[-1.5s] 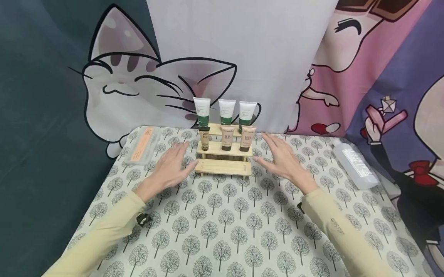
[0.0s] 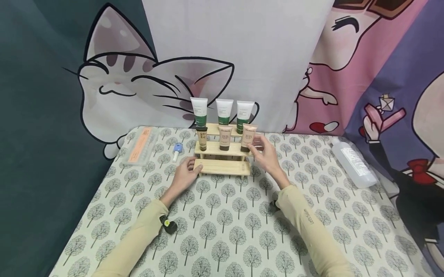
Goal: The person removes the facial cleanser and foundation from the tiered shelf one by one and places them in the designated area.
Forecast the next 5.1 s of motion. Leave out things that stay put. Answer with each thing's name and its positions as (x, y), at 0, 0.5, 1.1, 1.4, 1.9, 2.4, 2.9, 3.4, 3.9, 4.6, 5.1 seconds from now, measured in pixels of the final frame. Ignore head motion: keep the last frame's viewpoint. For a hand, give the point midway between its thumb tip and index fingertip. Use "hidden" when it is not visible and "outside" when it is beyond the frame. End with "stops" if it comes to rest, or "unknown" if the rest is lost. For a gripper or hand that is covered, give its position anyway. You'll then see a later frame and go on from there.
peach BB cream tube with black cap: (248, 138) (263, 142) (263, 159) (260, 164) (259, 169) (260, 170) stops
beige BB cream tube with black cap: (225, 138) (225, 138) (225, 138) (225, 138) (225, 138) (225, 138) (225, 138) (225, 138) (225, 138) (231, 138) (250, 142)
right hand: (249, 142) (264, 148) (264, 165) (262, 169) (260, 171) (265, 169) (254, 153) (234, 141) (225, 139) (230, 138) (250, 142)

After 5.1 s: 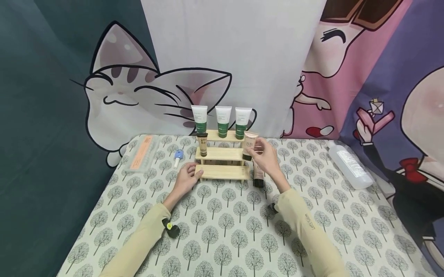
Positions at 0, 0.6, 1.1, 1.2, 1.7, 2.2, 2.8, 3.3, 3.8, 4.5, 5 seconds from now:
beige BB cream tube with black cap: (249, 146) (265, 154) (273, 161) (274, 163) (276, 169) (273, 175) stops
right hand: (249, 146) (266, 153) (276, 160) (277, 162) (279, 169) (275, 173) (278, 172) (263, 158) (239, 150) (209, 142) (202, 143)

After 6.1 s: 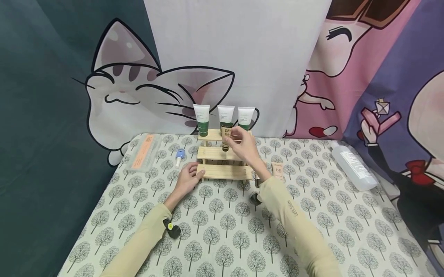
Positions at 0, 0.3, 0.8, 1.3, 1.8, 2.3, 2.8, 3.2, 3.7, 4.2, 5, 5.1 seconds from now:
slim gold and black foundation tube: (226, 138) (237, 136) (255, 142) (275, 148) (289, 160) (295, 169) (292, 176) (292, 178) (295, 179) (295, 180) hidden hidden
right hand: (225, 136) (236, 135) (255, 140) (277, 146) (291, 157) (296, 168) (293, 174) (293, 176) (298, 174) (285, 149) (251, 121) (248, 121)

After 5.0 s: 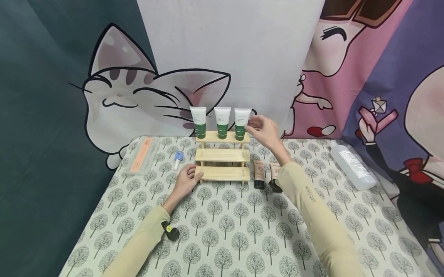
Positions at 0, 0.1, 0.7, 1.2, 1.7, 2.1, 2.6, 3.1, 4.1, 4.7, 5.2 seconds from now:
white and green cleanser tube: (241, 124) (241, 124) (246, 123) (261, 122) (263, 131) (261, 136) (258, 143) (259, 146) stops
right hand: (248, 122) (245, 122) (246, 122) (261, 123) (266, 129) (263, 135) (260, 141) (261, 144) (264, 134) (247, 123) (228, 123)

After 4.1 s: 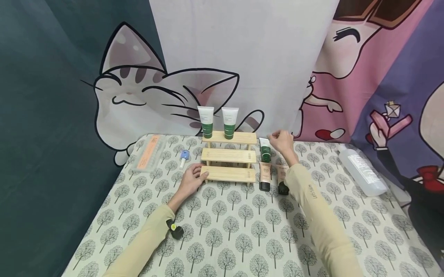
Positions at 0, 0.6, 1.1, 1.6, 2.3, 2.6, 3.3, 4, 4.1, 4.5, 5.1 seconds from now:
white and green cleanser tube: (230, 123) (230, 123) (230, 123) (230, 123) (242, 121) (252, 120) (277, 125) (284, 140) (284, 141) (281, 146) (280, 150)
right hand: (271, 135) (254, 124) (235, 124) (230, 124) (242, 122) (253, 122) (277, 126) (287, 139) (286, 141) (284, 146) (283, 148)

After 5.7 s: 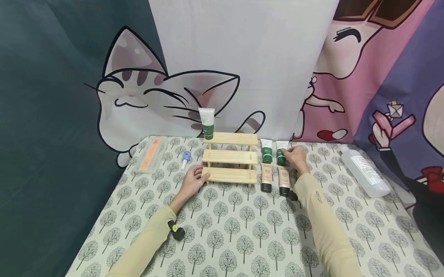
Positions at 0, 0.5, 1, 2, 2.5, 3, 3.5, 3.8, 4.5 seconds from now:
white and green cleanser tube: (207, 124) (207, 124) (207, 124) (207, 124) (208, 123) (223, 118) (252, 119) (269, 125) (298, 139)
right hand: (284, 153) (282, 141) (255, 127) (209, 125) (207, 126) (222, 122) (251, 122) (269, 128) (299, 142)

